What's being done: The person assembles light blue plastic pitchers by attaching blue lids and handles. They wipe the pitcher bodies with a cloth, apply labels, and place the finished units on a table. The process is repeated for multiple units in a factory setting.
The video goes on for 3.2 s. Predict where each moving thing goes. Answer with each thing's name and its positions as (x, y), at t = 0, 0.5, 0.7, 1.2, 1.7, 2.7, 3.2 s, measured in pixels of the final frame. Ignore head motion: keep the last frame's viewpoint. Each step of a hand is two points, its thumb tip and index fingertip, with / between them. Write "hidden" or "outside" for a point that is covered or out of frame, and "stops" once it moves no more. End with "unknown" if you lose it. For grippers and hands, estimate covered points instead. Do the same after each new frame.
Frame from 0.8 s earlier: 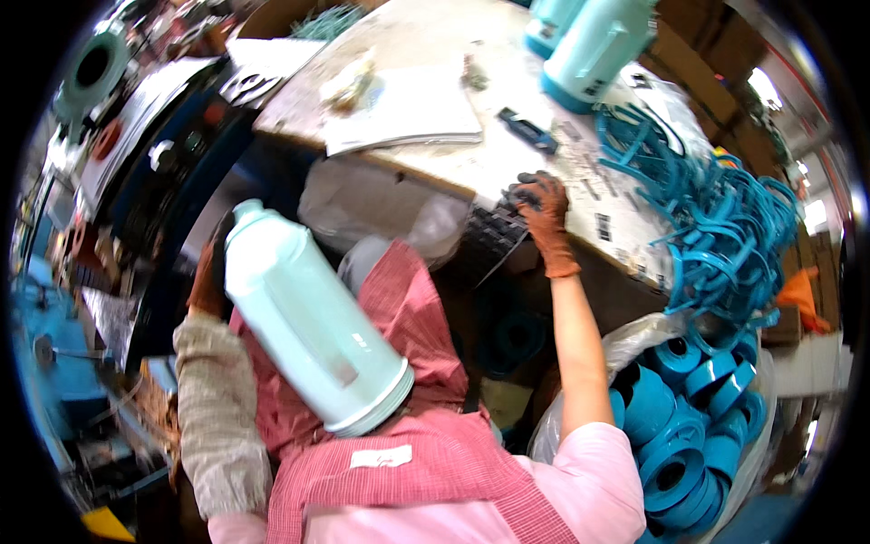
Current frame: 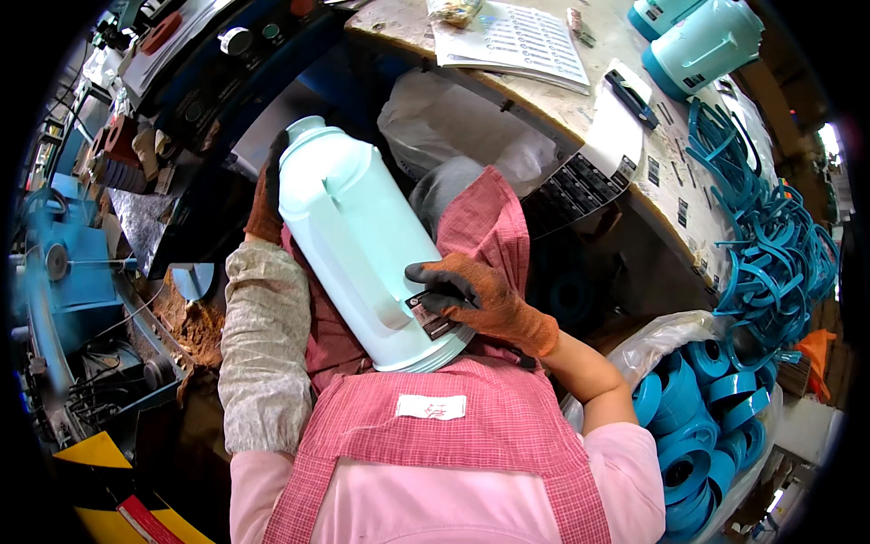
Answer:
light blue pitcher body: (364, 249) (373, 231) (376, 222) (399, 194) (393, 208) (378, 208) (390, 204)
small black label: (432, 314) (457, 318) hidden hidden hidden hidden hidden
left hand: (279, 136)/(312, 136) (277, 112)/(293, 111) (309, 86)/(308, 91) (420, 79)/(427, 50) (463, 125)/(470, 94) (351, 279)/(325, 164) (355, 265)/(388, 187)
right hand: (432, 307)/(418, 274) (545, 94)/(532, 72) (584, 38)/(568, 22) (532, 33)/(534, 15) (510, 41)/(505, 21) (417, 229)/(384, 193) (479, 131)/(458, 106)

